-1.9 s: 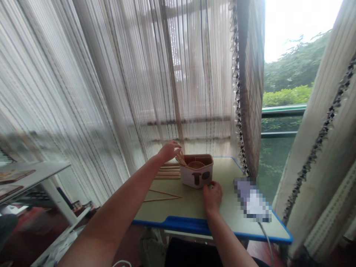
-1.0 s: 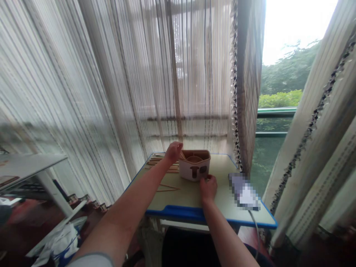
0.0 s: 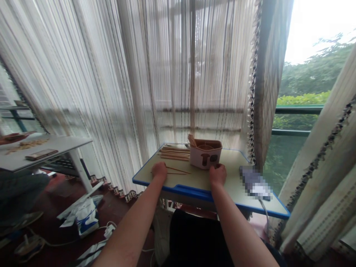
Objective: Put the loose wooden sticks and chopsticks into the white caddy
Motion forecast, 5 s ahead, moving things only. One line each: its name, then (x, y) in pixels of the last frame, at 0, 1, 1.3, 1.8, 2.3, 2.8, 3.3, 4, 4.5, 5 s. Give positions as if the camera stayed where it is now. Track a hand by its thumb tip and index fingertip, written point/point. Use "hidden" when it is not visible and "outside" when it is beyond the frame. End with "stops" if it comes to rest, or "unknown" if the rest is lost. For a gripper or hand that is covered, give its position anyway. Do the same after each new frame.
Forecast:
thin wooden stick: (175, 169) (177, 130) (185, 122) (195, 134) (196, 140) hidden hidden hidden hidden hidden
thin wooden stick: (172, 174) (172, 174) (172, 174) (172, 174) (172, 174) (172, 174) (177, 163) (169, 169) (176, 143) (195, 124)
left hand: (163, 166)/(165, 167) (163, 121)/(158, 121) (175, 113)/(172, 113) (190, 125)/(192, 118) (195, 133)/(197, 131) (177, 140)/(177, 136) (175, 163)/(174, 164) (159, 170)/(159, 172) (169, 144)/(168, 143) (184, 118)/(181, 116)

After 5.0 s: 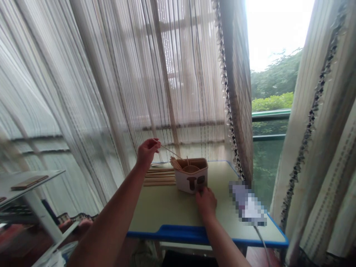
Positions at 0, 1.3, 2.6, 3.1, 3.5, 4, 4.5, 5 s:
thin wooden stick: (171, 152) (181, 162) (185, 164) hidden hidden hidden hidden hidden
pale wooden chopstick: hidden hidden hidden (161, 185) (161, 185) (161, 191) (174, 190) (183, 190)
left hand: (160, 143)/(158, 141) (182, 156)/(180, 156) (185, 160)/(181, 158) (156, 163)/(156, 161) unknown
right hand: (199, 192)/(200, 191) (200, 192)/(199, 191) (199, 192)/(199, 191) (199, 193)/(199, 192) (198, 193)/(199, 191) (200, 193)/(200, 191) (189, 196)/(190, 191) (195, 189)/(195, 188)

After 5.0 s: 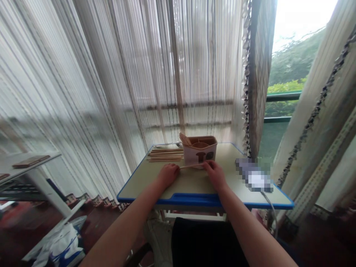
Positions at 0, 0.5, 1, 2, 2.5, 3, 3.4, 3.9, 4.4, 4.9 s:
pale wooden chopstick: (192, 165) (201, 161) (212, 128) (207, 141) stops
pale wooden chopstick: hidden hidden (166, 160) (166, 160) (166, 160) (166, 160) (166, 160) (166, 161) (166, 164) (175, 166)
left hand: (180, 169)/(180, 170) (182, 171)/(183, 169) (182, 168)/(180, 170) (181, 169)/(178, 171) (180, 170)/(178, 171) (167, 160)/(165, 155) (165, 161)/(166, 156) (165, 162)/(167, 159) (165, 164)/(167, 162) (170, 166)/(171, 165)
right hand: (205, 162)/(204, 163) (209, 157)/(207, 157) (218, 120)/(215, 121) (208, 140)/(209, 141) (208, 135)/(209, 130) (196, 154)/(194, 148) (190, 167)/(188, 167) (193, 167)/(193, 167) (194, 167)/(194, 165) (189, 170)/(190, 169)

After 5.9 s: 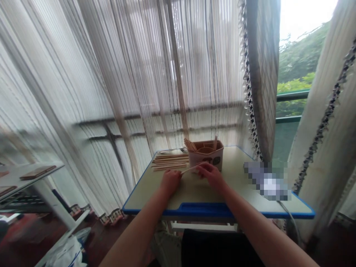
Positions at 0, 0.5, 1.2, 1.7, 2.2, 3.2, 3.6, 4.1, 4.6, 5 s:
pale wooden chopstick: (193, 168) (209, 151) (210, 144) (214, 144) (216, 145) (216, 145) (216, 145) (216, 145) (216, 145) hidden
pale wooden chopstick: hidden hidden (171, 167) (171, 167) (172, 167) (173, 171) (175, 171) (189, 171) (209, 155) (214, 148)
left hand: (182, 174)/(181, 176) (184, 176)/(179, 162) (183, 175)/(181, 171) (183, 175)/(181, 175) (172, 169)/(169, 165) (168, 168)/(169, 168) (172, 171)/(174, 169) (182, 173)/(184, 173) (185, 172)/(185, 168) (183, 172)/(182, 171)
right hand: (199, 167)/(197, 168) (225, 146)/(224, 146) (209, 137)/(207, 133) (217, 136)/(211, 131) (198, 173)/(194, 168) (200, 181)/(197, 178) (198, 179)/(196, 176) (200, 175)/(198, 171) (226, 157)/(224, 156) (224, 145)/(221, 145)

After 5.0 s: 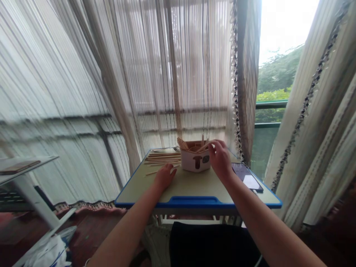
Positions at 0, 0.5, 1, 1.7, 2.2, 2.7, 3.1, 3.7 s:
pale wooden chopstick: (161, 171) (162, 170) (162, 170) (176, 169) (176, 171) (180, 172) (186, 170) (192, 171)
left hand: (175, 169)/(173, 168) (172, 171)/(170, 168) (168, 171)/(167, 171) (170, 172)/(172, 170) (169, 173)/(172, 172) (176, 173)/(179, 172) (179, 175)/(180, 173) (183, 177)/(179, 178)
right hand: (211, 145)/(209, 144) (202, 146)/(201, 146) (195, 172)/(194, 168) (194, 174)/(193, 170) (203, 166)/(208, 159) (197, 169)/(198, 165) (194, 170)/(192, 170) (197, 164)/(194, 168)

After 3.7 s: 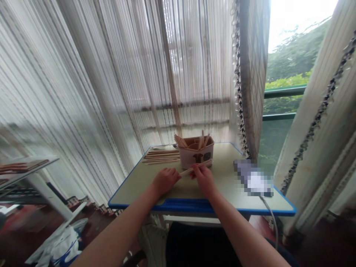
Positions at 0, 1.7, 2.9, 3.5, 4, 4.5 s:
pale wooden chopstick: (187, 171) (203, 143) stops
pale wooden chopstick: (162, 162) (162, 162) (160, 169) (159, 170) (167, 169) (169, 170)
left hand: (179, 178)/(176, 178) (177, 161)/(180, 158) (164, 164)/(164, 163) (164, 162)/(165, 166) (173, 167)/(173, 170) (175, 168)/(174, 170)
right hand: (193, 164)/(191, 168) (216, 149)/(211, 153) (191, 165)/(191, 165) (191, 164)/(191, 164) (186, 170)/(186, 167) (187, 169)/(187, 167)

